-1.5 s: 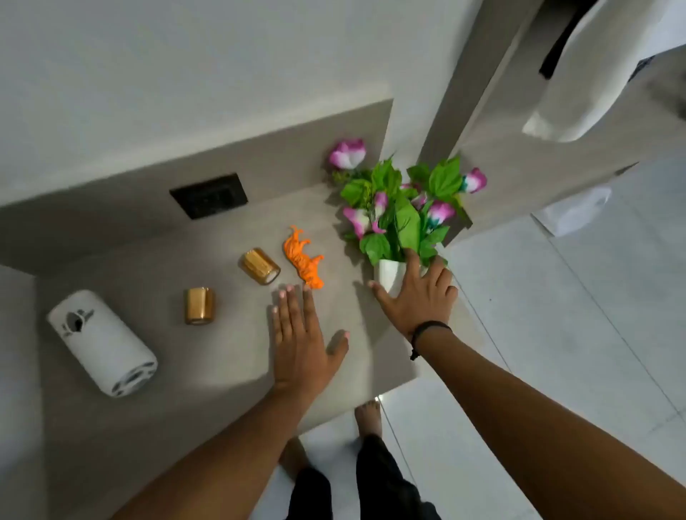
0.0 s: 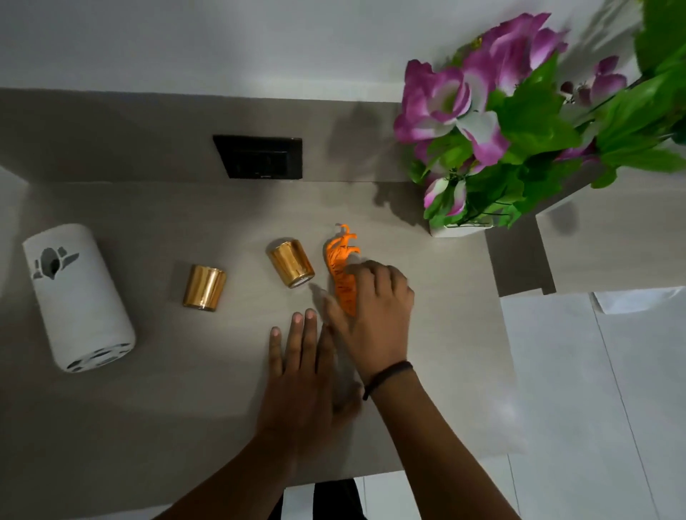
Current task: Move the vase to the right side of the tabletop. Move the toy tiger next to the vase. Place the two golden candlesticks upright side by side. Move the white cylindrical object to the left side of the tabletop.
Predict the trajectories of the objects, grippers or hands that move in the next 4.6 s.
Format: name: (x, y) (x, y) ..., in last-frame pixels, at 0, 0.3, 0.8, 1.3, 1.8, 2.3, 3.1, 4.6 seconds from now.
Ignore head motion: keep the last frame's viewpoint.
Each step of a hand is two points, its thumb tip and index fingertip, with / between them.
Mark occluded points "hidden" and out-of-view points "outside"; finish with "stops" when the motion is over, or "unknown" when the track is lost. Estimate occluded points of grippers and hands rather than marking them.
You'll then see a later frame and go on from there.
orange toy tiger: (342, 268) (335, 254) (375, 200) (378, 211) stops
golden candlestick: (205, 287) (205, 287) (205, 287) (205, 287) (210, 266) (213, 217) stops
golden candlestick: (290, 263) (290, 263) (290, 263) (290, 263) (288, 243) (303, 207) stops
white cylindrical air freshener: (78, 298) (78, 298) (78, 298) (78, 298) (78, 298) (78, 298) (51, 260) outside
left hand: (359, 387)/(321, 322) (357, 384)/(324, 322) (356, 387)/(323, 323) (315, 344)/(289, 300) (229, 272)/(209, 267) (243, 227)/(198, 204) (99, 263)/(29, 261) (123, 235)/(54, 237)
right hand: (324, 290)/(352, 269) (333, 269)/(351, 257) (376, 186)/(371, 219) (330, 249)/(359, 232) (268, 252)/(293, 237) (279, 226)/(317, 196) (230, 384)/(250, 320) (235, 364)/(273, 305)

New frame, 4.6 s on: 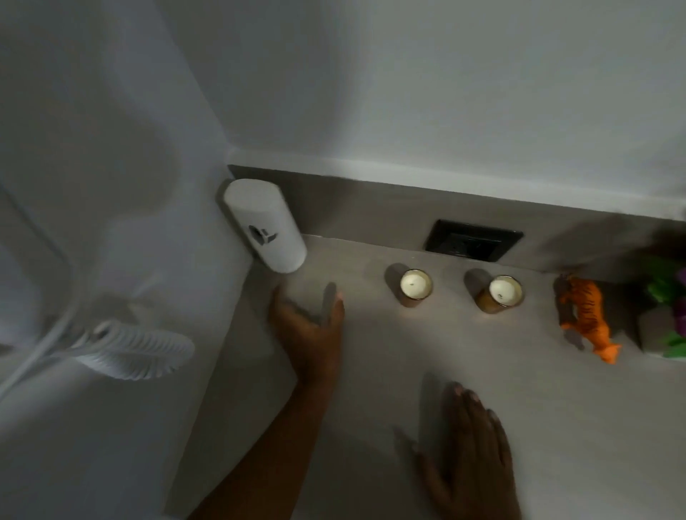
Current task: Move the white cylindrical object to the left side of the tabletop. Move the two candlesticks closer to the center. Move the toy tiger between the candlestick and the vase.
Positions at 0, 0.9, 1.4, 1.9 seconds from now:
golden candlestick: (414, 287) (419, 262) (425, 264) (425, 264)
golden candlestick: (499, 294) (504, 277) stops
left hand: (340, 291)/(288, 282) (430, 279)/(400, 260) (466, 382)/(423, 319) (468, 385)/(439, 323)
right hand: (416, 443)/(454, 388) (479, 287)/(509, 275) (547, 374)/(599, 381) (575, 324)/(591, 330)

